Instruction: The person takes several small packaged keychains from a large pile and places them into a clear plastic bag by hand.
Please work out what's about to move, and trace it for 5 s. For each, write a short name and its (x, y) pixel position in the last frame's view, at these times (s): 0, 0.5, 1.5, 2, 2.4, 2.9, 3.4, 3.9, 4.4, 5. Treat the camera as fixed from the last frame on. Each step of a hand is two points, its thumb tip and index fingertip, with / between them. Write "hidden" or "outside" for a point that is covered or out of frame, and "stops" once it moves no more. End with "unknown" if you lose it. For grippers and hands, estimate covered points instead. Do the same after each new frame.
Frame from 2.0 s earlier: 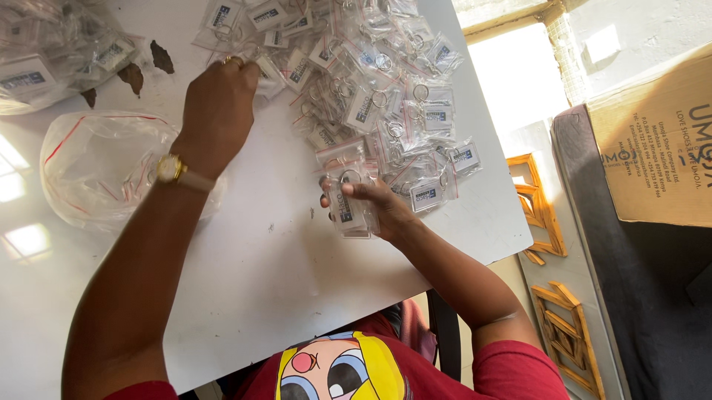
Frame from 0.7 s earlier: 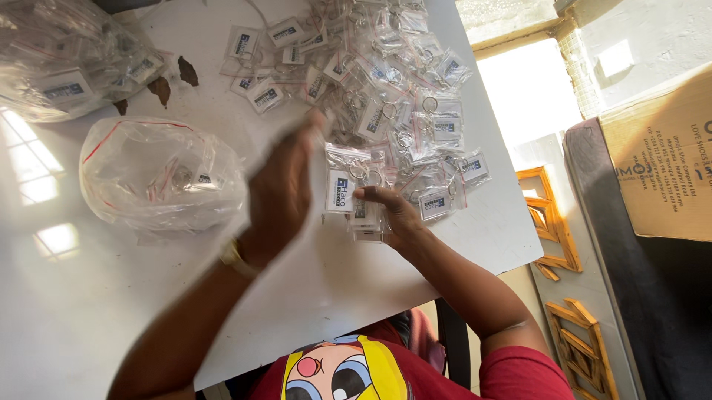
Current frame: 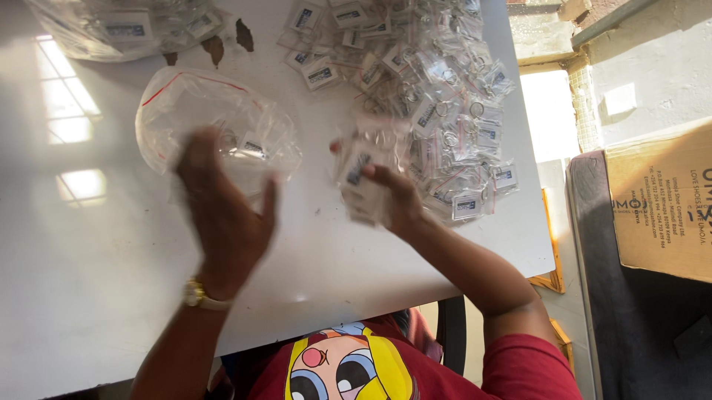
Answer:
clear plastic bag with red zip line: (219, 133) (207, 159) (223, 136) (195, 120) (230, 136) stops
bunch of packaged keychains: (369, 172) (159, 127) (224, 141) (191, 140) (223, 146) stops
stack of packaged keychains: hidden hidden hidden hidden hidden hidden hidden (421, 226) (393, 211) (382, 212)
keychain in small clear pouch: hidden hidden hidden hidden hidden hidden (476, 200) (477, 200) (431, 202) hidden
keychain in small clear pouch: hidden hidden hidden hidden hidden hidden hidden hidden (468, 180) (439, 198)
left hand: (276, 180)/(215, 133) (152, 169)/(127, 141) (156, 160)/(154, 151) (116, 159)/(98, 145) (150, 173)/(98, 147) (370, 216)/(366, 185) (423, 226)/(424, 205) (408, 204)/(425, 198) (389, 198)/(401, 188) (384, 187)/(392, 175)
right hand: (355, 155)/(344, 159) (133, 159)/(113, 104) (224, 107)/(227, 87) (216, 83)/(218, 77) (282, 101)/(300, 60) (408, 213)/(410, 209) (466, 214)/(479, 181) (456, 203)/(477, 187) (421, 214)/(442, 194) (429, 210)/(445, 189)

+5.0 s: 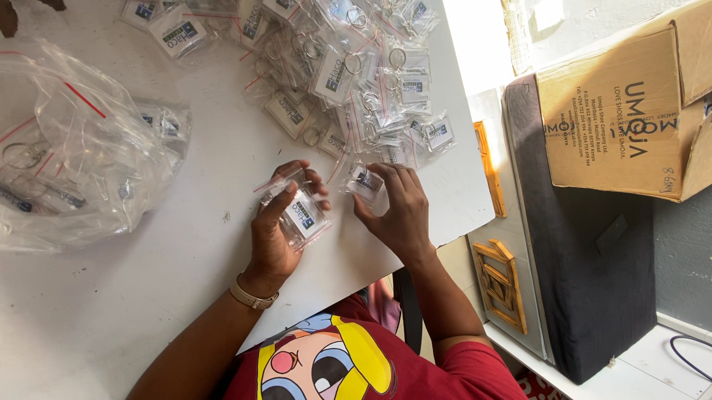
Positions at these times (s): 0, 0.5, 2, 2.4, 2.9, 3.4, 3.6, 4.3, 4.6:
stack of packaged keychains: (298, 211) (300, 210) (295, 215) (302, 209) (295, 207) (299, 197) (296, 202) (297, 206) (302, 204)
keychain in small clear pouch: (363, 180) (311, 222) hidden hidden hidden hidden hidden hidden hidden
keychain in small clear pouch: hidden hidden (368, 146) (309, 204) (302, 214) hidden hidden hidden hidden
keychain in small clear pouch: hidden hidden hidden hidden (355, 149) (304, 188) (302, 200) hidden hidden
keychain in small clear pouch: (436, 133) (436, 133) (436, 133) (436, 133) (436, 133) (436, 133) (425, 140) (296, 189) hidden
keychain in small clear pouch: hidden hidden hidden hidden hidden (395, 157) (395, 157) (394, 143) (368, 159)
left hand: (292, 183)/(304, 162) (293, 187)/(304, 161) (241, 175)/(305, 155) (266, 182)/(317, 160) (291, 186)/(298, 158) stops
right hand: (356, 192)/(369, 168) (371, 144)/(365, 107) (371, 148)/(363, 122) (323, 173)/(330, 130) (344, 167)/(357, 127) (409, 155)/(443, 114) (434, 154)/(438, 131) (381, 154)/(406, 120) (355, 178)/(380, 147)

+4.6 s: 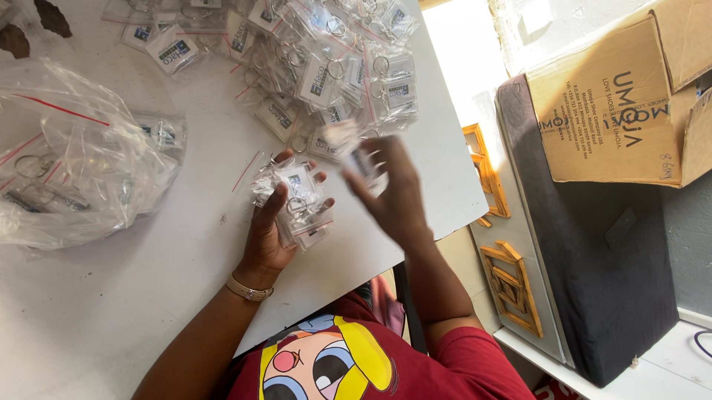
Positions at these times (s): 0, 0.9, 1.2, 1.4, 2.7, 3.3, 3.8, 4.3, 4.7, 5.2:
clear plastic bag with red zip line: (78, 156) (78, 156) (78, 156) (78, 156) (78, 156) (105, 146) (76, 119) stops
stack of packaged keychains: (293, 201) (302, 203) (288, 206) (279, 209) (201, 270) (178, 294) (164, 298) outside (35, 141) outside
keychain in small clear pouch: (354, 156) (319, 193) (308, 197) (298, 199) hidden hidden hidden hidden hidden hidden
keychain in small clear pouch: hidden hidden (363, 159) (354, 161) (213, 264) (194, 291) (180, 291) hidden hidden hidden
keychain in small clear pouch: hidden hidden hidden hidden hidden (190, 225) (190, 225) (217, 251) (123, 194) hidden
left hand: (284, 184)/(288, 154) (289, 186)/(302, 161) (279, 182)/(289, 154) (276, 192)/(286, 158) (188, 260)/(196, 229) (173, 288)/(187, 239) (150, 296)/(175, 245) (13, 260)/outside (59, 150)/(30, 113) outside
right hand: (341, 174)/(363, 143) (319, 221)/(337, 168) (347, 172)/(380, 141) (345, 180)/(367, 146) (139, 283)/(140, 237) (98, 151)/(104, 148) (4, 183)/outside (217, 265)/(228, 233) (132, 211)/(162, 190) (55, 78)/(84, 35)

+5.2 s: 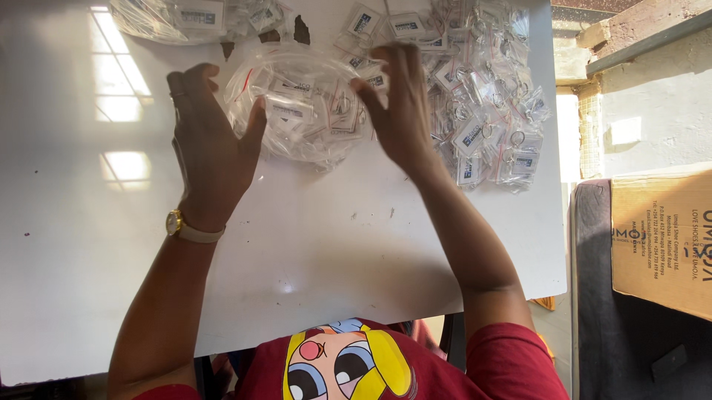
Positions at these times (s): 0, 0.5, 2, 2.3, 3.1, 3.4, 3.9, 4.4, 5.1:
clear plastic bag with red zip line: (298, 106) (291, 83) (312, 98) stops
stack of packaged keychains: hidden hidden (479, 136) (509, 134) (430, 133) (416, 149) (423, 145) (411, 137) (435, 142)
keychain in small clear pouch: hidden hidden (441, 187) (441, 187) (441, 187) (441, 187) (441, 187) (437, 181) (446, 146)
left hand: (258, 97)/(217, 72) (203, 93)/(196, 85) (457, 149)/(457, 137) (457, 147)/(440, 117) (425, 116)/(444, 106) (420, 127)/(423, 115) (431, 137)/(438, 113) (417, 118)/(427, 100) (442, 128)/(441, 104)
right hand: (354, 81)/(369, 58) (375, 23)/(383, 51) (472, 149)/(479, 117) (487, 133)/(496, 127) (483, 132)/(486, 125) (475, 141)/(491, 148) (477, 150)/(485, 131) (434, 198)/(455, 176) (459, 149)/(469, 137)

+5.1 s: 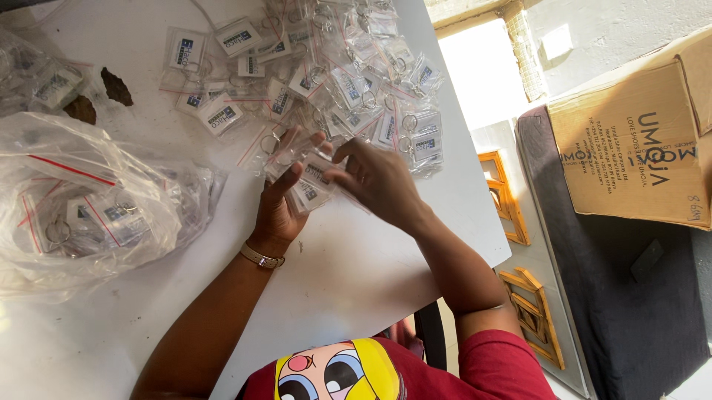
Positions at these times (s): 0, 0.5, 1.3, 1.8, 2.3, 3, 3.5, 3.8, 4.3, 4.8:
stack of packaged keychains: (300, 176) (289, 182) (308, 179) (308, 184) (312, 187) (296, 193) (304, 190) (299, 188) (300, 186) (309, 192)
keychain in small clear pouch: (316, 173) (291, 191) hidden hidden hidden hidden hidden hidden hidden hidden
keychain in small clear pouch: (424, 144) (413, 144) (364, 177) (360, 160) (351, 166) (290, 197) hidden hidden hidden hidden
keychain in small clear pouch: hidden hidden (414, 131) (414, 131) (414, 131) (417, 142) (330, 172) (313, 177) (309, 179) hidden
left hand: (296, 162)/(296, 128) (295, 167)/(300, 135) (312, 182)/(312, 158) (311, 169)/(321, 152) (261, 157)/(316, 136) (290, 179)/(311, 134) (282, 176)/(307, 127) (280, 172)/(298, 129) (281, 169)/(306, 128) (290, 169)/(310, 133)
right hand: (328, 175)/(337, 156) (397, 156)/(426, 121) (348, 180)/(341, 159) (327, 164)/(347, 141) (340, 167)/(362, 177) (411, 155)/(426, 140) (371, 161)/(369, 141) (380, 128)/(423, 106) (380, 139)/(401, 105) (357, 153)/(391, 119)

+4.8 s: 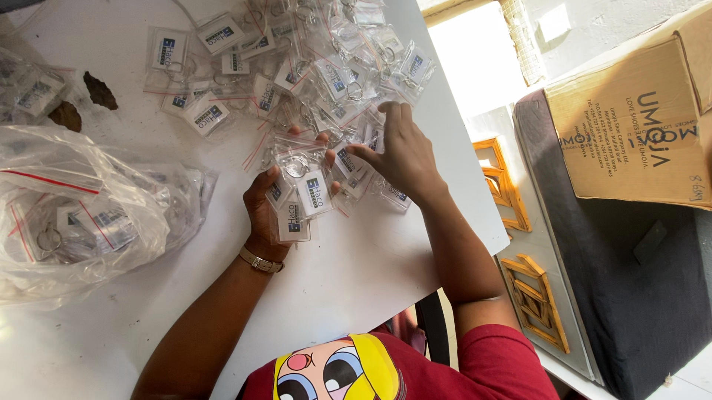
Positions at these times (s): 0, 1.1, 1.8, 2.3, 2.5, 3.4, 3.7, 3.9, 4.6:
stack of packaged keychains: (298, 189) (295, 183) (257, 162) (260, 163) (261, 163) (266, 167) stops
small bunch of packaged keychains: hidden (393, 154) (393, 154) (400, 153) (415, 154) (411, 171) (365, 149) (376, 154) (376, 165)
keychain in small clear pouch: hidden (397, 193) (436, 170) hidden hidden hidden hidden hidden hidden
left hand: (277, 167)/(296, 129) (264, 150)/(296, 127) (211, 136)/(244, 108) (215, 134)/(250, 111) (215, 134)/(254, 112) (227, 139)/(255, 115) (228, 142)/(255, 117) (228, 142)/(254, 116) (238, 154)/(254, 109)
right hand: (346, 148)/(380, 111) (392, 186)/(405, 152) (458, 158)/(419, 135) (385, 173)/(413, 159) (395, 162)/(398, 166) (382, 192)/(386, 164) (342, 165)/(366, 136) (371, 178)/(363, 153) (361, 193)/(386, 137)

